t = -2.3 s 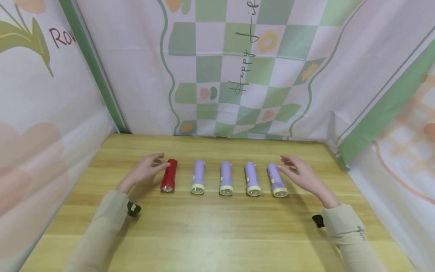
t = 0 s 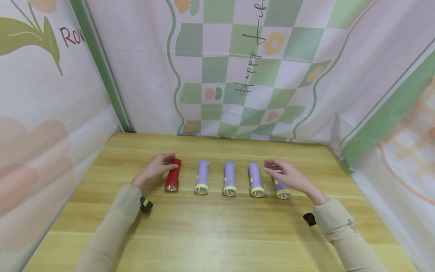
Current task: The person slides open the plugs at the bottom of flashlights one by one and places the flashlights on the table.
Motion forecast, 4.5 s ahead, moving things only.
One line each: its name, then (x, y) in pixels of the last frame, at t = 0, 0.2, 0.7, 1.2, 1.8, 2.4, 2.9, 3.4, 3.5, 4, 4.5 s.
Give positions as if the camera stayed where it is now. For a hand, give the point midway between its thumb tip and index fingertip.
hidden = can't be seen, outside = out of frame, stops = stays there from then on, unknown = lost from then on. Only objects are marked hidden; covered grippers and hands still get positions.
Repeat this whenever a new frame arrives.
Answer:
right hand: (274, 166) (273, 167) (270, 168) (265, 169) (258, 170) (252, 171) (246, 169) (240, 169) (239, 169) (232, 170) (226, 171)

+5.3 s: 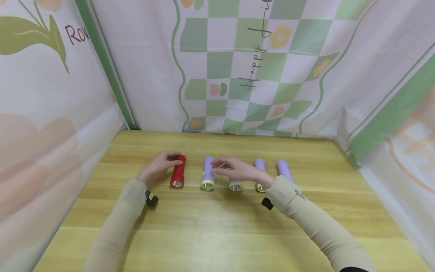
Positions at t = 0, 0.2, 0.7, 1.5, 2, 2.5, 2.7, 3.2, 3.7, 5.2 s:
right hand: (223, 168) (220, 169) (213, 171) (203, 171) (197, 171) (193, 172) (193, 174) (189, 177) (188, 180) (189, 176)

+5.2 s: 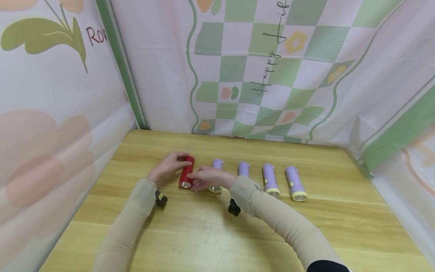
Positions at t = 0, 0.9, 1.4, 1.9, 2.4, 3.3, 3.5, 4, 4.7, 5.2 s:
red flashlight: (187, 172) (187, 169) (188, 167) (191, 163) (194, 161) (198, 159) (200, 160) (204, 161) (211, 163) (215, 164)
left hand: (199, 159) (197, 156) (199, 153) (201, 149) (204, 147) (206, 145) (207, 145) (208, 145) (214, 148) (218, 149)
right hand: (198, 177) (196, 176) (198, 172) (199, 171) (203, 170) (208, 170) (210, 171) (213, 172) (221, 172) (227, 172)

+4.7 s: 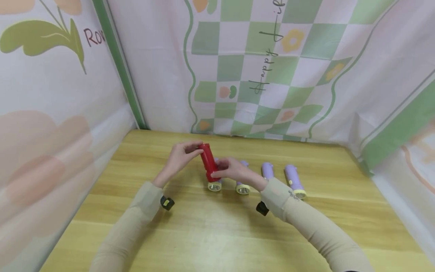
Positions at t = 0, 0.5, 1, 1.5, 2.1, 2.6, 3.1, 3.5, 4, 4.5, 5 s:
red flashlight: (209, 162) (213, 163) (217, 161) (221, 162) (224, 163) (225, 162) stops
left hand: (212, 147) (216, 148) (219, 146) (222, 148) (224, 149) (224, 149) (227, 149) stops
right hand: (219, 171) (225, 171) (229, 170) (233, 171) (237, 171) stops

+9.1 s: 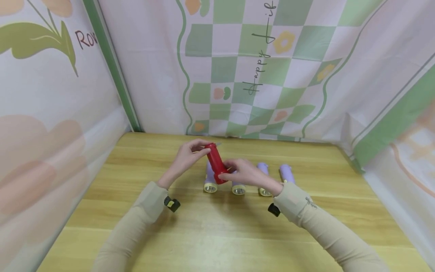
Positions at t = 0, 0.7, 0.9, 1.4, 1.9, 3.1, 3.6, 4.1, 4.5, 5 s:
red flashlight: (216, 163) (212, 161) (210, 161) (205, 162) (201, 161) (194, 163) (190, 165) (186, 166) stops
left hand: (220, 147) (216, 145) (215, 145) (210, 144) (207, 144) (201, 146) (197, 148) (193, 149) (192, 151) (193, 153)
right hand: (228, 173) (223, 172) (221, 172) (215, 172) (213, 171) (205, 173) (200, 174) (196, 174) stops

